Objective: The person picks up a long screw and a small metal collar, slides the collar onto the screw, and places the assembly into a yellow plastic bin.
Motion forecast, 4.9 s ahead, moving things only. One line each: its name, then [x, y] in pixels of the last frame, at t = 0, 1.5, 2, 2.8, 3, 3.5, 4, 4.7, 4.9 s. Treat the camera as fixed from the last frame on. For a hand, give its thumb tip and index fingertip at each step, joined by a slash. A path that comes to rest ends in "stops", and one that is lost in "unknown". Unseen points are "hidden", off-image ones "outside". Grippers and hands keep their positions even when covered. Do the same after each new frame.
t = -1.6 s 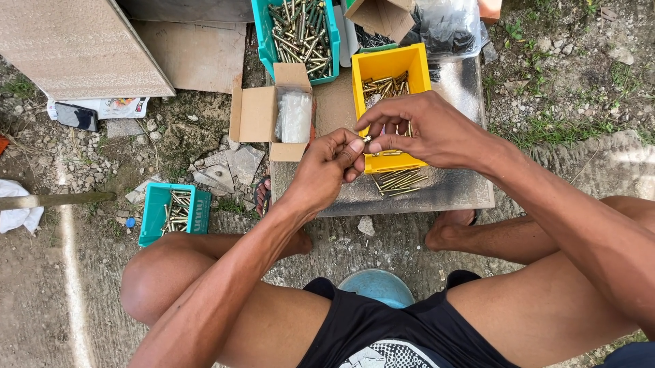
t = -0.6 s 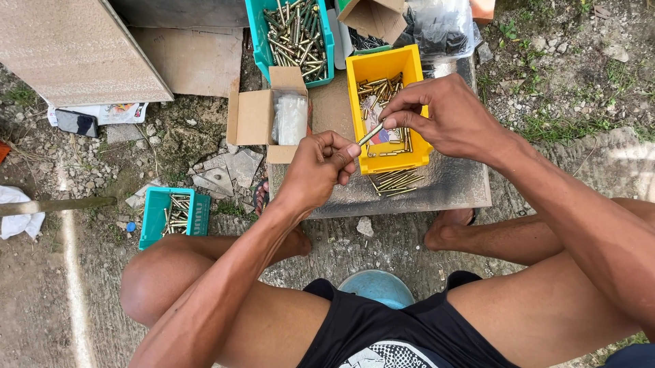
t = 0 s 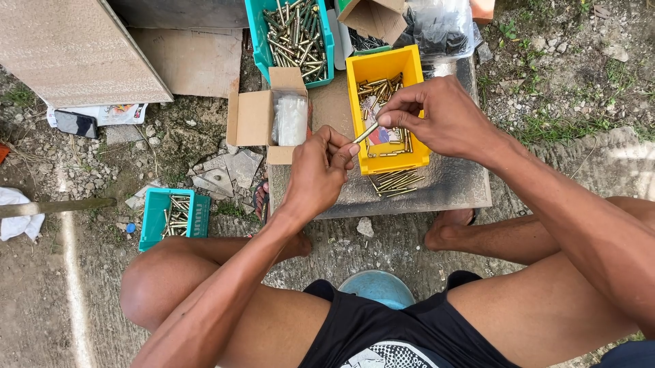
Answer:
long brass screw: hidden hidden hidden hidden hidden [380, 137] [373, 133] [363, 130] [344, 103]
left hand: [354, 149]/[350, 153] [346, 136]/[352, 131] [343, 137]/[350, 132] [341, 140]/[347, 133] [343, 140]/[349, 134] [341, 141]/[347, 134] [369, 144]/[358, 140] [365, 134]/[364, 131] [351, 115]/[349, 110]
right hand: [382, 116]/[380, 120] [390, 133]/[385, 137] [387, 155]/[382, 153] [374, 102]/[377, 102] [371, 110]/[376, 108] [374, 115]/[384, 128] [370, 111]/[374, 126] [360, 109]/[358, 118] [363, 127]/[362, 125]

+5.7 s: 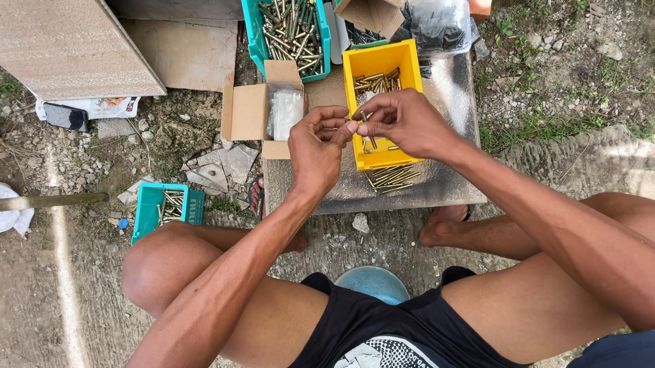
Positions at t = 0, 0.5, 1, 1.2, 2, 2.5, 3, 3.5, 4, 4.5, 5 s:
long brass screw: [353, 122] [367, 123] [366, 126] [362, 133] [344, 125] [327, 141] [338, 145] [322, 151] [310, 149] stops
left hand: [355, 121]/[347, 108] [371, 142]/[361, 124] [370, 143]/[359, 120] [368, 139]/[354, 109] [357, 132]/[341, 117] [336, 140]/[330, 129] [344, 143]/[356, 143] [343, 137]/[341, 143] [333, 138]/[338, 141] stops
right hand: [357, 132]/[357, 121] [363, 103]/[372, 86] [360, 114]/[366, 95] [357, 122]/[363, 90] [370, 70]/[358, 93] [366, 75]/[366, 79] [370, 82]/[366, 84] [384, 94]/[384, 89] [382, 88]/[385, 96] [369, 107]/[361, 111] [369, 109]/[370, 111]

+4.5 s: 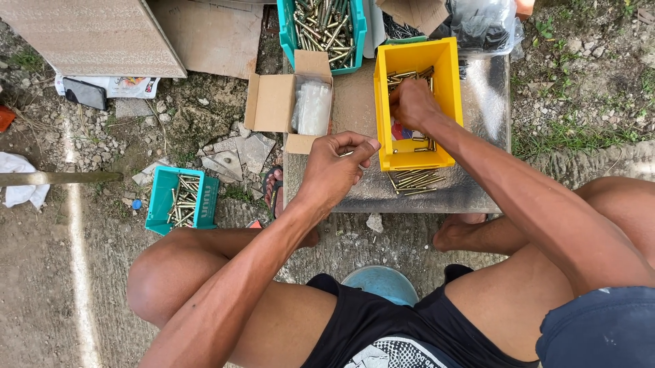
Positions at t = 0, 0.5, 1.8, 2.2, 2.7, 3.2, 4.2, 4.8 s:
long brass screw: [349, 153] [346, 151] [377, 138] [374, 138] [376, 140] stops
left hand: [374, 145]/[376, 145] [371, 144]/[373, 144] [378, 138]/[385, 137] [376, 135]/[385, 131] [376, 132]/[384, 127] [379, 131]/[383, 133] [378, 130]/[382, 132] [383, 134]/[383, 131]
right hand: [398, 110]/[390, 113] [400, 112]/[399, 114] [387, 143]/[396, 133] [385, 144]/[395, 134] [399, 134]/[397, 114] [399, 135]/[396, 125] [403, 125]/[392, 120] [396, 144]/[389, 138]

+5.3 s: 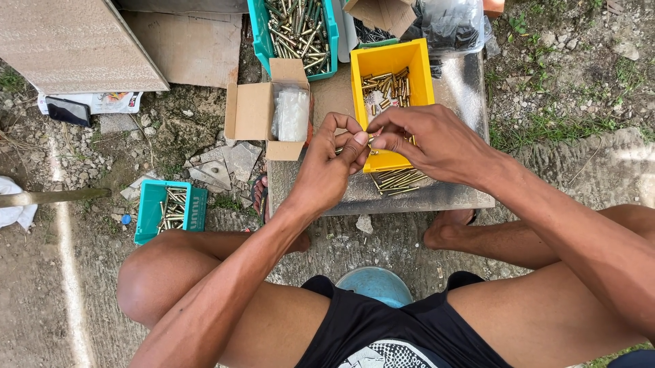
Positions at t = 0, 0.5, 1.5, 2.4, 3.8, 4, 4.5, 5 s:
long brass screw: [355, 145] [358, 146] [363, 147] [371, 138] hidden hidden hidden hidden
small metal nut: [374, 137] [378, 140] [385, 144] hidden hidden hidden hidden hidden
left hand: [362, 135]/[362, 132] [365, 135]/[365, 133] [378, 143]/[369, 133] [370, 143]/[375, 131] [357, 143]/[354, 133] stops
right hand: [373, 140]/[373, 138] [372, 143]/[375, 145] [379, 128]/[387, 149] [381, 119]/[384, 152] [401, 140]/[397, 129] [394, 122]/[392, 117] [387, 132]/[384, 123] [379, 136]/[378, 129]

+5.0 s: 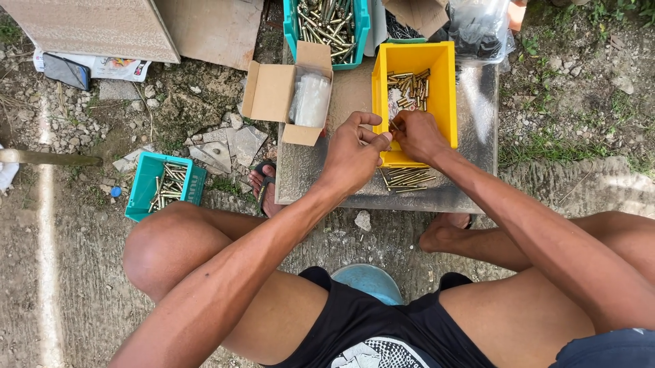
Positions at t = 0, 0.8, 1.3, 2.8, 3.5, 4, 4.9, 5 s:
long brass screw: [394, 125] [398, 124] [412, 125] [394, 110] [375, 118] [368, 120] stops
left hand: [387, 138]/[380, 124] [393, 137]/[389, 127] [407, 128]/[407, 117] [405, 121]/[401, 109] [377, 117]/[388, 116] [369, 124]/[378, 123] [373, 126]/[381, 124] [374, 127]/[382, 124]
right hand: [394, 135]/[393, 128] [404, 137]/[404, 126] [417, 140]/[411, 128] [406, 139]/[410, 115] [425, 119]/[416, 122] [424, 121]/[416, 127] [408, 143]/[405, 144] [406, 145]/[403, 147]

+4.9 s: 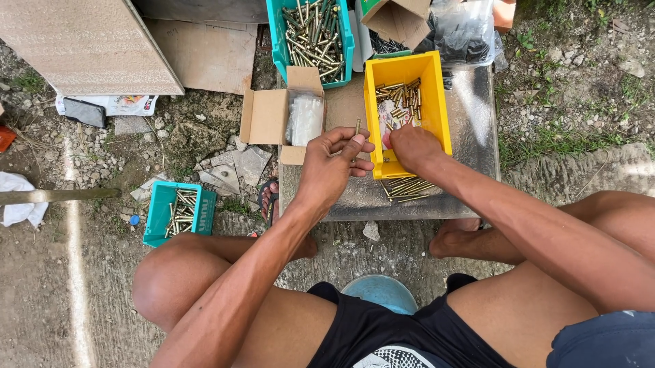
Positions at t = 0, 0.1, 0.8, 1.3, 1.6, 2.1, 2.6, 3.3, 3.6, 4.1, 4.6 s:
long brass screw: [356, 135] [357, 134] [372, 143] stops
left hand: [359, 137]/[367, 134] [359, 138]/[368, 135] [375, 146]/[380, 141] [373, 141]/[379, 137] [372, 137]/[377, 134] [370, 138]/[374, 134] [371, 139]/[373, 136] [369, 142]/[371, 137] [377, 145]/[375, 138] stops
right hand: [402, 148]/[400, 150] [400, 151]/[397, 152] [384, 122]/[383, 113] [385, 114]/[384, 120] [404, 130]/[404, 132] [407, 126]/[406, 129] [405, 128]/[404, 129] [405, 124]/[411, 128] [400, 109]/[419, 116] [392, 117]/[409, 127] [392, 125]/[408, 130]

